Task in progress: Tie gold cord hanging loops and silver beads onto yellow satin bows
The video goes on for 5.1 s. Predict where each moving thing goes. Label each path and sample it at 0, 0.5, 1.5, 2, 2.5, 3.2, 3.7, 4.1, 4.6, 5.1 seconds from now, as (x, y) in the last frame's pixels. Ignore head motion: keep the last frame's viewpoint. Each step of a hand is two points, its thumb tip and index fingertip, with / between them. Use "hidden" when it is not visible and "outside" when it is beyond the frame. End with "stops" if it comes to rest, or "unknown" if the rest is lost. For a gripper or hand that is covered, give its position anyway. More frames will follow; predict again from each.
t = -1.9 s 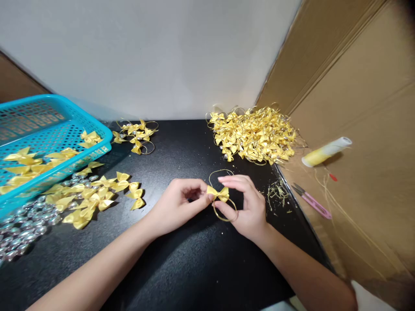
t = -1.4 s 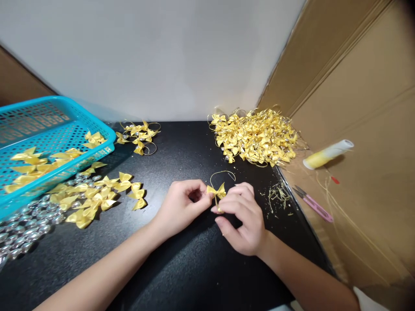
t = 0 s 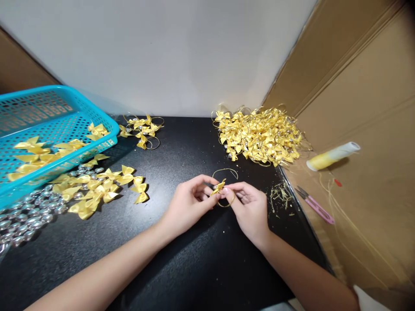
gold cord loop: (224, 200) (220, 200) (219, 197) (220, 200) (223, 182) (225, 179) (224, 180) (223, 180) (222, 179) (219, 175)
left hand: (223, 195)/(219, 188) (217, 198)/(218, 189) (213, 192)/(217, 190) (214, 193)/(215, 195) (217, 193)/(213, 198) (221, 194)/(216, 192) (219, 198)/(217, 194) (220, 198)/(216, 197) (220, 198)/(216, 196) (218, 194)/(214, 194)

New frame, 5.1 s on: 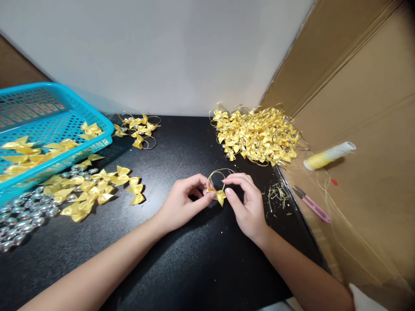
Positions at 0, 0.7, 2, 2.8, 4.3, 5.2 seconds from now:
yellow satin bow: (218, 195) (208, 198) (201, 224) (201, 220) (202, 218) (206, 220)
gold cord loop: (217, 175) (211, 187) (202, 211) (207, 214) (206, 204) (190, 214)
left hand: (216, 195)/(212, 195) (209, 197)/(204, 200) (200, 226)/(198, 230) (199, 222)/(193, 224) (202, 224)/(201, 220) (198, 219)/(199, 201)
right hand: (229, 189)/(224, 186) (214, 195)/(213, 199) (207, 227)/(213, 232) (213, 219)/(207, 225) (204, 225)/(203, 217) (206, 224)/(208, 217)

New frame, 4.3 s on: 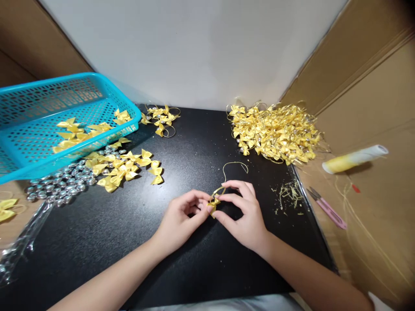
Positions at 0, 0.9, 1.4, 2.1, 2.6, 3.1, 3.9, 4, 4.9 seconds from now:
yellow satin bow: (213, 203) (217, 205) (220, 205) (231, 214) (261, 205) (235, 194) (214, 196) stops
gold cord loop: (218, 191) (203, 198) (213, 209) (220, 223) (249, 200) hidden hidden hidden hidden
silver bead: hidden hidden hidden hidden (270, 201) (240, 187) (222, 191) stops
pink thread snips: (327, 208) (327, 208) (327, 208) (327, 208) (329, 206) (294, 200) (234, 204) (235, 205) (234, 209)
left hand: (213, 208)/(212, 205) (210, 203)/(211, 188) (180, 191)/(179, 169) (241, 221)/(242, 213) (273, 207)/(264, 216) (242, 191)/(238, 199) (219, 198)/(224, 198) (219, 198)/(223, 198) (217, 200)/(223, 196)
right hand: (214, 210)/(215, 202) (217, 208)/(220, 202) (227, 208)/(226, 215) (242, 212)/(234, 213) (315, 205)/(323, 197) (295, 201)/(288, 198) (237, 205)/(230, 209) (238, 205)/(230, 209) (236, 209)/(229, 214)

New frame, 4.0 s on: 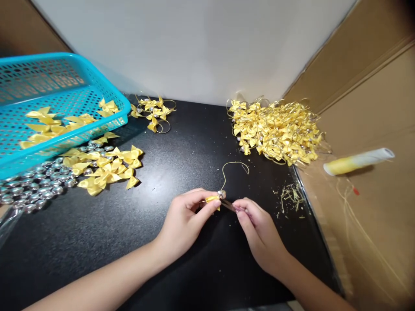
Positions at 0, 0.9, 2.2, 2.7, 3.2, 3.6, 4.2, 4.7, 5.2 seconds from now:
yellow satin bow: (213, 201) (213, 203) (214, 208) (215, 207) (219, 215) (213, 210) (222, 203) (218, 205) (217, 206)
gold cord loop: hidden hidden (205, 211) (205, 212) (208, 216) (206, 213) (204, 208) (197, 207) (196, 208)
silver bead: (222, 194) (222, 197) (222, 204) (225, 203) (230, 213) (223, 208) (232, 201) (224, 206) (223, 210)
pink thread snips: (236, 210) (235, 215) (238, 211) (330, 202) (333, 209) stops
left hand: (219, 202)/(223, 202) (217, 205)/(224, 200) (218, 209)/(220, 212) (219, 209)/(223, 208) (224, 216)/(229, 216) (220, 213)/(221, 220) (219, 210)/(217, 206) (218, 207)/(216, 211) (216, 207)/(213, 210)
right hand: (239, 210)/(231, 214) (237, 214)/(229, 219) (240, 211)/(241, 225) (321, 201)/(323, 200) (237, 216)/(230, 205) (219, 215)/(219, 209) (224, 215)/(229, 204) (218, 212)/(224, 207) (220, 213)/(223, 214)

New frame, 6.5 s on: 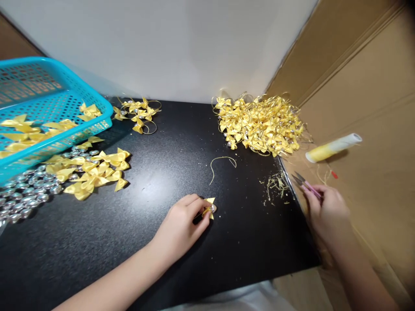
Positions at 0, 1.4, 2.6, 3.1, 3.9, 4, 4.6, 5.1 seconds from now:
yellow satin bow: (210, 207) (208, 207) (210, 199) (212, 198) (205, 204) (203, 202) (204, 196) (211, 184)
gold cord loop: (200, 215) hidden hidden (221, 186) (208, 231) (211, 225) (210, 212) hidden
silver bead: (214, 208) (229, 195) stops
pink thread snips: (311, 188) (230, 209) (303, 187) stops
left hand: (207, 212)/(211, 212) (206, 213)/(213, 211) (206, 201)/(200, 183) (201, 203)/(197, 186) (197, 208)/(204, 212) (197, 207)/(204, 212) (200, 200)/(200, 208) (195, 201)/(194, 193)
right hand: (306, 190)/(306, 191) (233, 207)/(239, 214) (225, 198)/(220, 187) (227, 174)/(230, 172) (206, 215)/(212, 211) (209, 207)/(211, 209) (212, 196)/(209, 203) (220, 184)/(219, 192)

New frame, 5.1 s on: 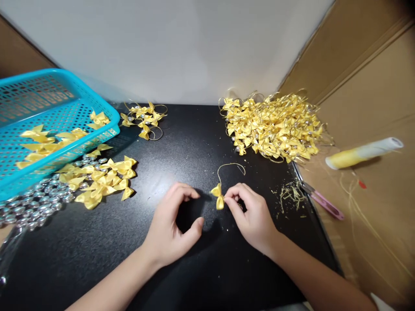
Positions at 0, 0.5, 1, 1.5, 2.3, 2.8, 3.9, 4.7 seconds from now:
yellow satin bow: (219, 196) (204, 204) (201, 199) (208, 207) hidden (173, 75) (192, 98) (170, 59)
left hand: (201, 214)/(200, 206) (208, 207)/(210, 208) (204, 200)/(197, 187) (208, 214)/(199, 210) unknown
right hand: (228, 196)/(227, 205) (220, 208)/(220, 217) (222, 206)/(215, 208) (213, 212)/(210, 219) unknown

